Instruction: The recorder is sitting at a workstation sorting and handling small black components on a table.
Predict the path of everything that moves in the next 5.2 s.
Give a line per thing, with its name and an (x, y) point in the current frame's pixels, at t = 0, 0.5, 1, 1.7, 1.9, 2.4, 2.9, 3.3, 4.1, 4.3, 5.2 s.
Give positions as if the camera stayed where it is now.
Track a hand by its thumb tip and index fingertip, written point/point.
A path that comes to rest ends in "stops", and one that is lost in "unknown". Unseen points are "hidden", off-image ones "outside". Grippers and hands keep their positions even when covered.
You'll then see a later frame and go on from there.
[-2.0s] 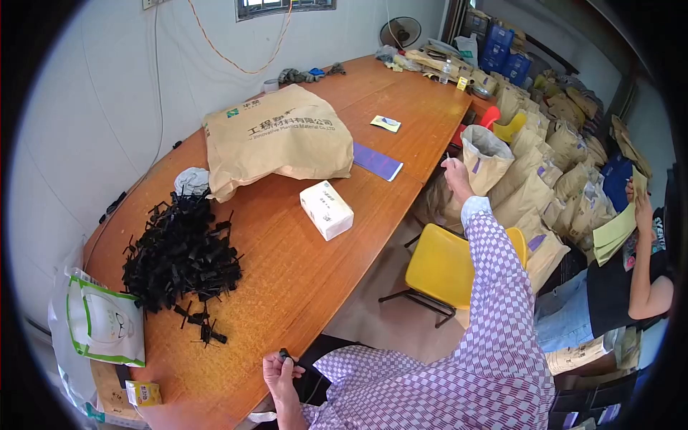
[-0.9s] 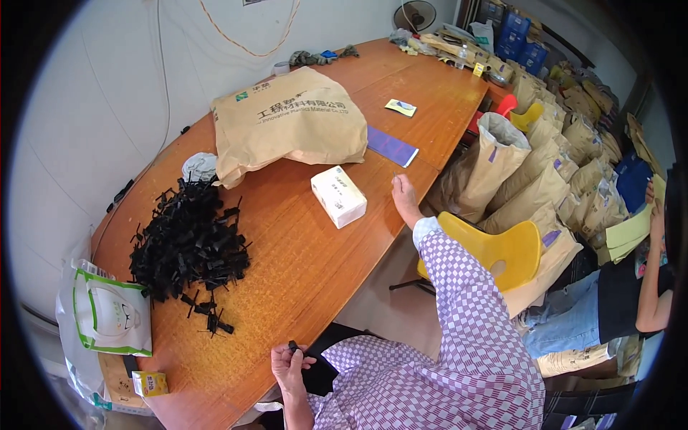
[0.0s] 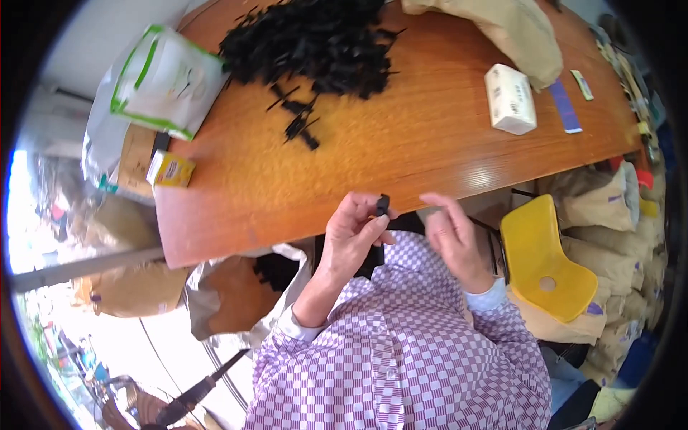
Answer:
small black plastic part: (383, 205) (346, 224) (367, 217) (389, 214) (376, 218) (386, 225) (397, 208) (389, 225) (406, 220) (388, 237) (318, 263)
small metal trimming blade: hidden (358, 231) (369, 222) (395, 217) (381, 222) hidden hidden hidden hidden (402, 244) (325, 259)
left hand: (383, 218)/(380, 202) (349, 238)/(344, 213) (369, 232)/(367, 211) (387, 227)/(387, 205) (377, 230)/(374, 208) (382, 234)/(387, 214) (398, 213)/(394, 196) (380, 224)/(384, 206) (416, 234)/(413, 209) (397, 246)/(392, 228) (324, 264)/(315, 255)
right hand: (436, 213)/(424, 199) (361, 235)/(349, 220) (372, 227)/(362, 212) (399, 222)/(385, 208) (385, 226)/(373, 209) (392, 231)/(385, 211) (486, 226)/(492, 204) (409, 243)/(402, 238) (455, 231)/(447, 230) (411, 245)/(405, 241) (333, 256)/(327, 247)

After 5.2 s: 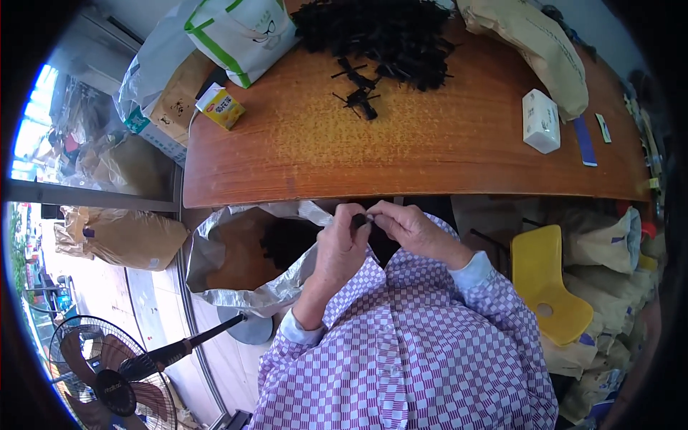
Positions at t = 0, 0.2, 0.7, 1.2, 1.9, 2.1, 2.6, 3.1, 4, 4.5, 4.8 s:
small black plastic part: (359, 220) (289, 230) hidden hidden hidden hidden hidden hidden hidden hidden hidden
small black plastic part: (368, 111) (368, 111) (387, 123) (394, 213) (405, 247) (408, 252) (400, 252) (412, 252) (420, 271) (425, 263) (426, 263)
small metal trimming blade: (369, 216) hidden hidden hidden (411, 248) (412, 254) (414, 254) (415, 253) (424, 252) stops
left hand: (362, 225)/(357, 213) (292, 232)/(288, 223) (331, 183)/(335, 171) (376, 202)/(401, 205) (406, 256)/(406, 240) (407, 260)/(407, 243) (394, 251)/(396, 239) (400, 246)/(406, 225) (413, 265)/(420, 258) (411, 268)/(419, 256) (417, 267)/(426, 254)
right hand: (379, 214)/(373, 206) (375, 146)/(389, 133) (399, 140)/(402, 126) (410, 219)/(398, 205) (416, 255)/(411, 252) (415, 260)/(411, 254) (404, 259)/(402, 248) (422, 257)/(416, 251) (417, 263)/(410, 260) (418, 263)/(415, 257) (420, 257)/(419, 249)

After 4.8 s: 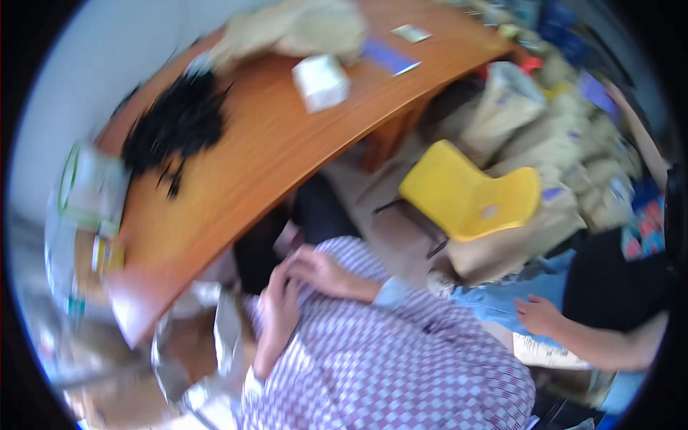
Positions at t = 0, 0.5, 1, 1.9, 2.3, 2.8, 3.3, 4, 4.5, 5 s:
small black plastic part: (295, 269) (289, 266) (289, 267) (218, 301) hidden hidden hidden hidden hidden hidden
small black plastic part: (174, 186) (174, 186) (174, 186) (189, 187) (353, 94) (483, 134) (509, 160) (522, 142) (425, 160) (299, 251)
small metal trimming blade: (298, 264) (293, 268) (293, 264) (204, 181) hidden hidden hidden hidden hidden hidden
left hand: (293, 279)/(292, 263) (292, 276)/(284, 256) (290, 275)/(283, 257) (221, 309)/(214, 299) (253, 285)/(251, 277) (288, 282)/(290, 275) (292, 282)/(291, 276) (291, 280)/(290, 274) (290, 280)/(289, 271) (305, 274)/(295, 241)
right hand: (292, 269)/(290, 263) (298, 269)/(286, 263) (296, 269)/(284, 260) (200, 188)/(205, 184) (367, 121)/(374, 130) (479, 150)/(477, 156) (502, 157)/(500, 164) (498, 152)/(493, 161) (407, 182)/(410, 187) (319, 277)/(319, 273)

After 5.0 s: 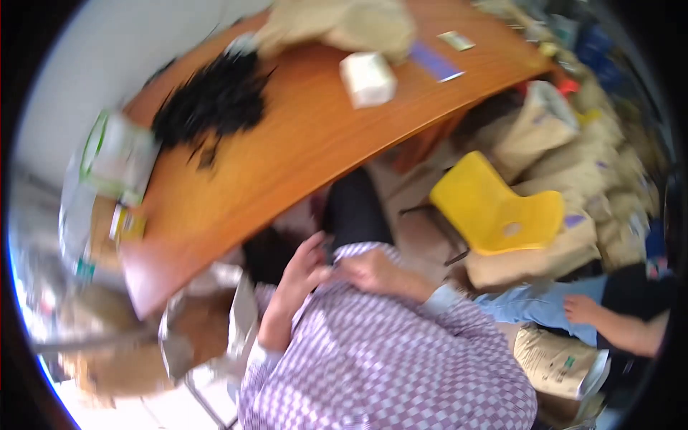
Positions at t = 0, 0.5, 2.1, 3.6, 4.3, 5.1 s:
small black plastic part: (327, 249) (305, 274) (289, 279) (295, 278) (278, 279) hidden
small black plastic part: (205, 163) (205, 163) (205, 163) (205, 163) (205, 163) (193, 182)
small metal trimming blade: hidden hidden (308, 274) hidden (296, 272) (208, 178)
left hand: (330, 272)/(321, 238) (313, 288)/(306, 267) (311, 281)/(300, 268) (316, 285)/(309, 262) (296, 282)/(288, 262) (227, 274)/(203, 260)
right hand: (342, 275)/(343, 272) (330, 293)/(328, 290) (312, 277)/(309, 274) (313, 271)/(310, 268) (298, 273)/(289, 268) (211, 183)/(209, 181)

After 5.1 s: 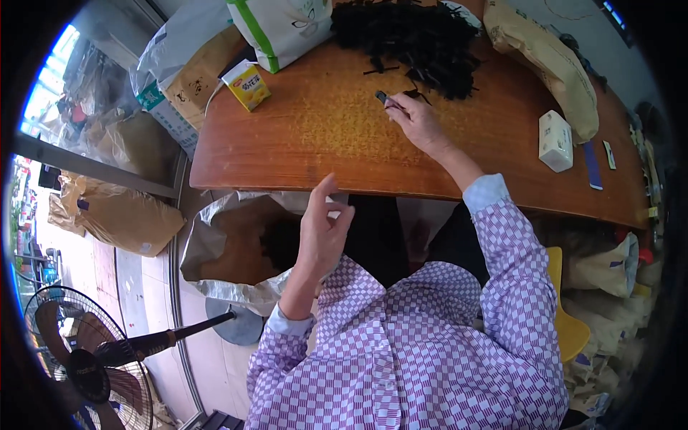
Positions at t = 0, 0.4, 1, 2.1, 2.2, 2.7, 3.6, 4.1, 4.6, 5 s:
small black plastic part: (383, 98) (410, 179) (431, 234) (438, 237) (445, 238) (429, 230) (442, 261) (447, 247) (405, 241) hidden
small metal trimming blade: (391, 104) (427, 175) (437, 237) (441, 238) (447, 239) (436, 233) hidden hidden (405, 237) (424, 98)
left hand: (350, 210)/(334, 177) (420, 197)/(407, 164) (430, 243)/(431, 225) (433, 245)/(435, 226) (437, 246)/(439, 228) (428, 234)/(429, 221) (436, 271)/(450, 246) (435, 256)/(445, 233) (391, 245)/(401, 223) (310, 232)/(306, 209)
right hand: (391, 111)/(389, 107) (420, 183)/(420, 185) (445, 239)/(435, 240) (446, 243)/(437, 241) (449, 243)/(441, 240) (443, 239)/(437, 234) (440, 258)/(440, 251) (452, 251)/(436, 240) (415, 234)/(404, 225) (422, 103)/(434, 105)

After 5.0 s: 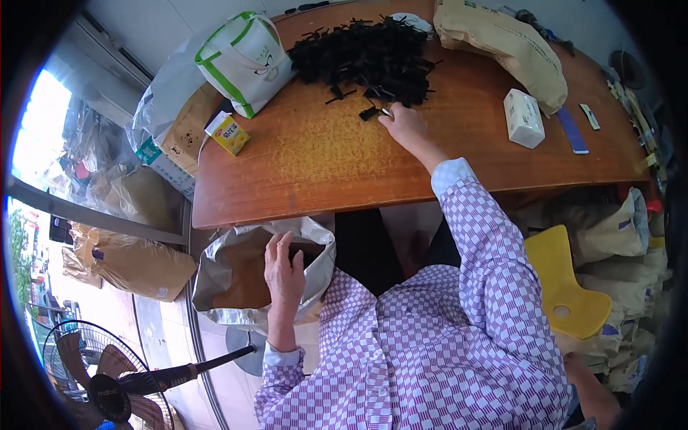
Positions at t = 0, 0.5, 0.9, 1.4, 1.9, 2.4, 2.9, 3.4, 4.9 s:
small black plastic part: (369, 113) (376, 223) (402, 250) (412, 259) (386, 237) (389, 242) (393, 245) (388, 246) (444, 228)
small metal trimming blade: (385, 112) (388, 228) (409, 251) (414, 254) hidden hidden hidden hidden hidden
left hand: (297, 254)/(290, 234) (368, 238)/(360, 200) (393, 260)/(399, 232) (402, 265)/(411, 246) (392, 242)/(389, 228) (392, 247)/(392, 233) (392, 251)/(394, 238) (391, 252)/(393, 237) (444, 238)/(443, 218)
right hand: (383, 117)/(396, 116) (382, 235)/(386, 244) (402, 260)/(405, 270) (408, 262)/(408, 273) (578, 285)/(574, 282) (611, 295)/(615, 293) (645, 229)/(647, 228) (649, 208)/(651, 208) (511, 245)/(503, 235)

